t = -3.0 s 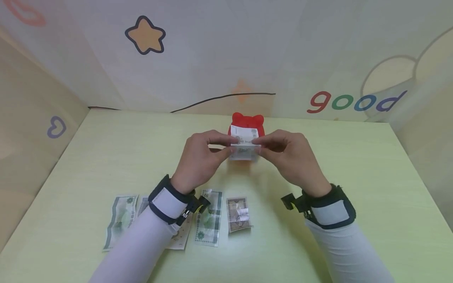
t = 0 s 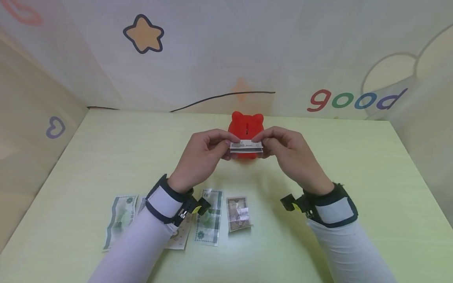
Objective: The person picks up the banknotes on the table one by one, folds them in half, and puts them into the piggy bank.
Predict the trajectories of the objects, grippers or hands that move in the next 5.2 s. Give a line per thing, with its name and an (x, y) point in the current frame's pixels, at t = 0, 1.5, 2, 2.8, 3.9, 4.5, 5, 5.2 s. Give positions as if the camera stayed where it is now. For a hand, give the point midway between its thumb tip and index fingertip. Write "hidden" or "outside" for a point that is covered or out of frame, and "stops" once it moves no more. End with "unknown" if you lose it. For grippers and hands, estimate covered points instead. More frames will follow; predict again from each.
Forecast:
left hand: (238, 142) (237, 142) (237, 144) (240, 147) (246, 151) (247, 152) (248, 155) (249, 155)
right hand: (258, 140) (258, 142) (257, 144) (254, 148) (251, 149) stops

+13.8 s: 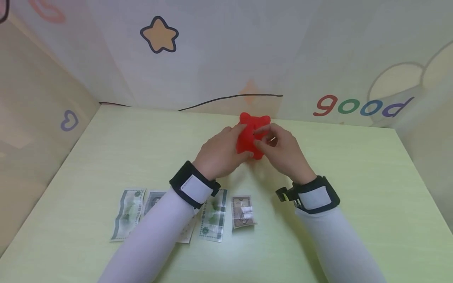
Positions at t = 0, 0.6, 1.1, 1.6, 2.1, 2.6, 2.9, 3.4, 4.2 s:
small brown banknote: (243, 211) (243, 211) (243, 211) (244, 214) (245, 208) (246, 197) (247, 186) (250, 171) (253, 152)
left hand: (250, 144) (246, 179) (242, 189) (243, 191) (242, 181) (242, 176) (244, 173) (245, 167) (246, 152)
right hand: (258, 139) (251, 170) (250, 188) (248, 193) (250, 190) (253, 179) (256, 171) (260, 157) (263, 149)

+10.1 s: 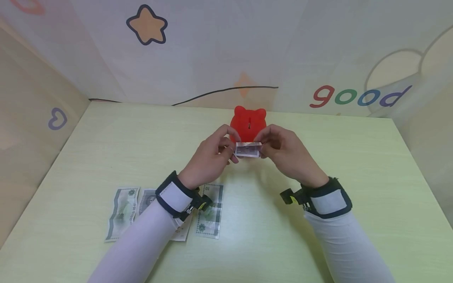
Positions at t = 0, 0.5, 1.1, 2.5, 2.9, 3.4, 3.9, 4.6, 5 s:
left hand: (240, 145) (241, 147) (244, 148) (245, 151) (246, 152) (246, 153) (246, 154) stops
right hand: (259, 144) (257, 146) (255, 147) (252, 149) (251, 151) stops

